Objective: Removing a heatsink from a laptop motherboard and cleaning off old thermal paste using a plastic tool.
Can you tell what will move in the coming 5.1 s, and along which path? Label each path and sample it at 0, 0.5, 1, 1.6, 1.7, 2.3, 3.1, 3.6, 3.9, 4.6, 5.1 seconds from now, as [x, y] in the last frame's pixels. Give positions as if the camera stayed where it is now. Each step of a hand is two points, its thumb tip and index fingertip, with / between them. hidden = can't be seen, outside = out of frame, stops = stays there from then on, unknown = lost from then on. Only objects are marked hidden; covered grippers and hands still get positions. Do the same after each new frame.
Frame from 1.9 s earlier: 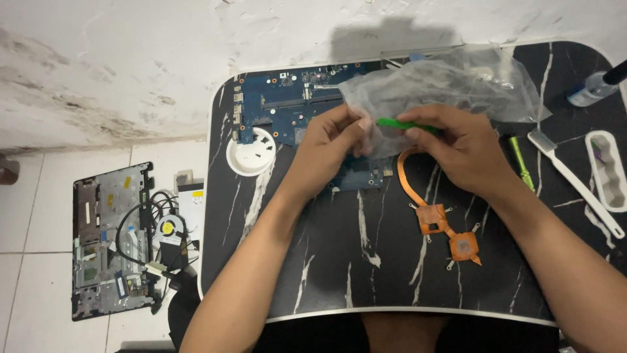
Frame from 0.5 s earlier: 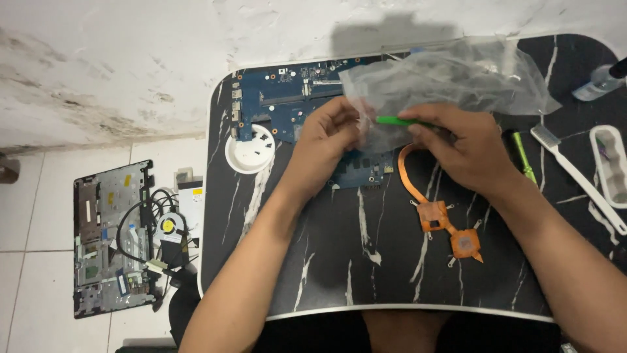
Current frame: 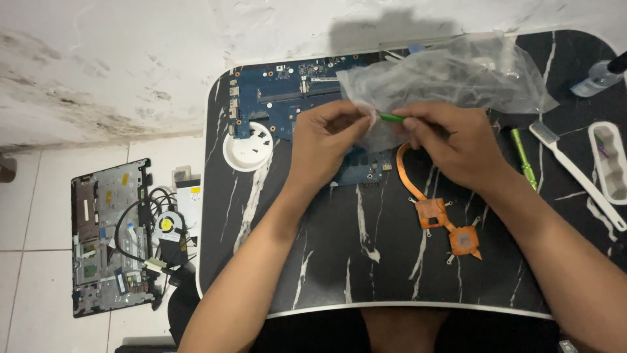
green plastic pry tool: [411, 122] [410, 123] [429, 105] [502, 200] [503, 205] [485, 218] [482, 240] [470, 221] [471, 219] [479, 227] [474, 228]
clear plastic bag: [446, 83] [448, 84] [427, 78] [411, 90] stops
left hand: [376, 121]/[375, 110] [364, 107]/[367, 106] [344, 94]/[352, 90] [405, 209]/[406, 189] [423, 237]/[415, 197] stops
right hand: [408, 117]/[395, 109] [408, 116]/[396, 106] [435, 102]/[421, 96] [483, 213]/[485, 198] [486, 214]/[485, 201] [471, 227]/[467, 217] [462, 246]/[459, 255] [453, 222]/[454, 230] [457, 224]/[457, 227] [463, 233]/[457, 226] [449, 228]/[460, 255]

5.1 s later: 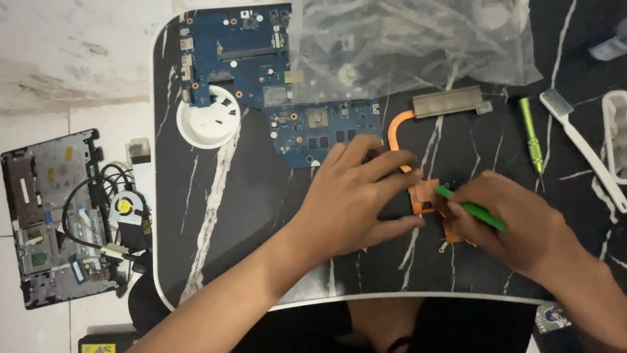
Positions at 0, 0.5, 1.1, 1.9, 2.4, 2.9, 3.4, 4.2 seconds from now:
green plastic pry tool: [471, 208] [477, 206] [479, 205] [461, 191] [452, 193] [453, 189] [458, 187] [458, 187]
copper heatsink with heat pipe: [416, 179] [420, 183] [421, 182] [429, 183] [424, 185] stops
right hand: [445, 208]/[453, 236] [465, 215]/[455, 200] [462, 206]/[456, 203] [452, 193]/[440, 194] [439, 194]/[428, 194] [441, 191]/[432, 186] [446, 190]/[438, 183] [444, 192]/[437, 183]

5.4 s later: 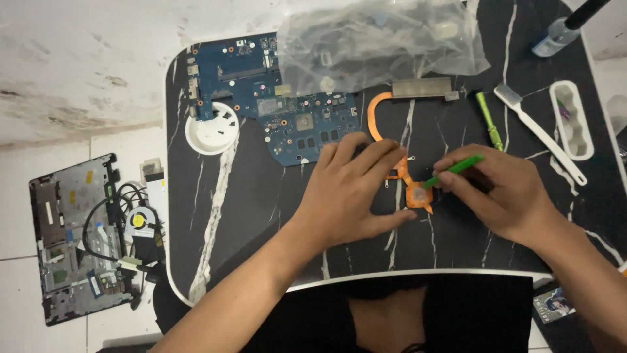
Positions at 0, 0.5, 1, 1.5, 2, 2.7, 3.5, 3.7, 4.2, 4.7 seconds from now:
green plastic pry tool: [454, 171] [443, 167] [447, 177] [450, 175] [446, 173] [441, 173] [439, 171] [442, 170] stops
left hand: [416, 214]/[403, 153] [406, 204]/[396, 148] [409, 201]/[394, 148] [398, 214]/[396, 148] stops
right hand: [443, 179]/[437, 168] [434, 178]/[430, 167] [434, 184]/[434, 174] [438, 185]/[439, 173] [436, 184]/[434, 170] [433, 183]/[427, 175] [431, 181]/[427, 174] [432, 177]/[433, 178] [433, 180]/[433, 178] [437, 181]/[434, 171]

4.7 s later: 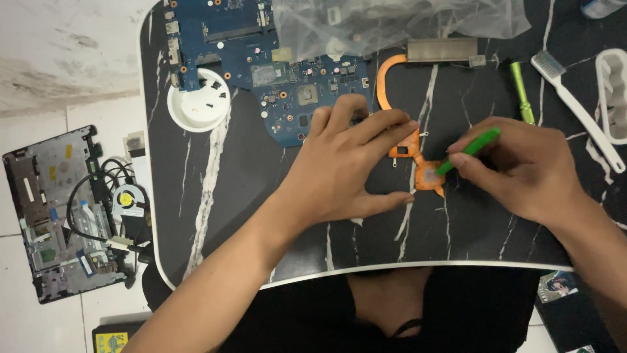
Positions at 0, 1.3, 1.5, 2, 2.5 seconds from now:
green plastic pry tool: [467, 152] [479, 166] [478, 166] [473, 164] [470, 158]
copper heatsink with heat pipe: [406, 128] [405, 128] [406, 127] [403, 121] [402, 116]
right hand: [456, 164]/[453, 153] [462, 170]/[464, 163] [457, 170]/[464, 162] [452, 169]/[455, 159] [448, 166]/[454, 155]

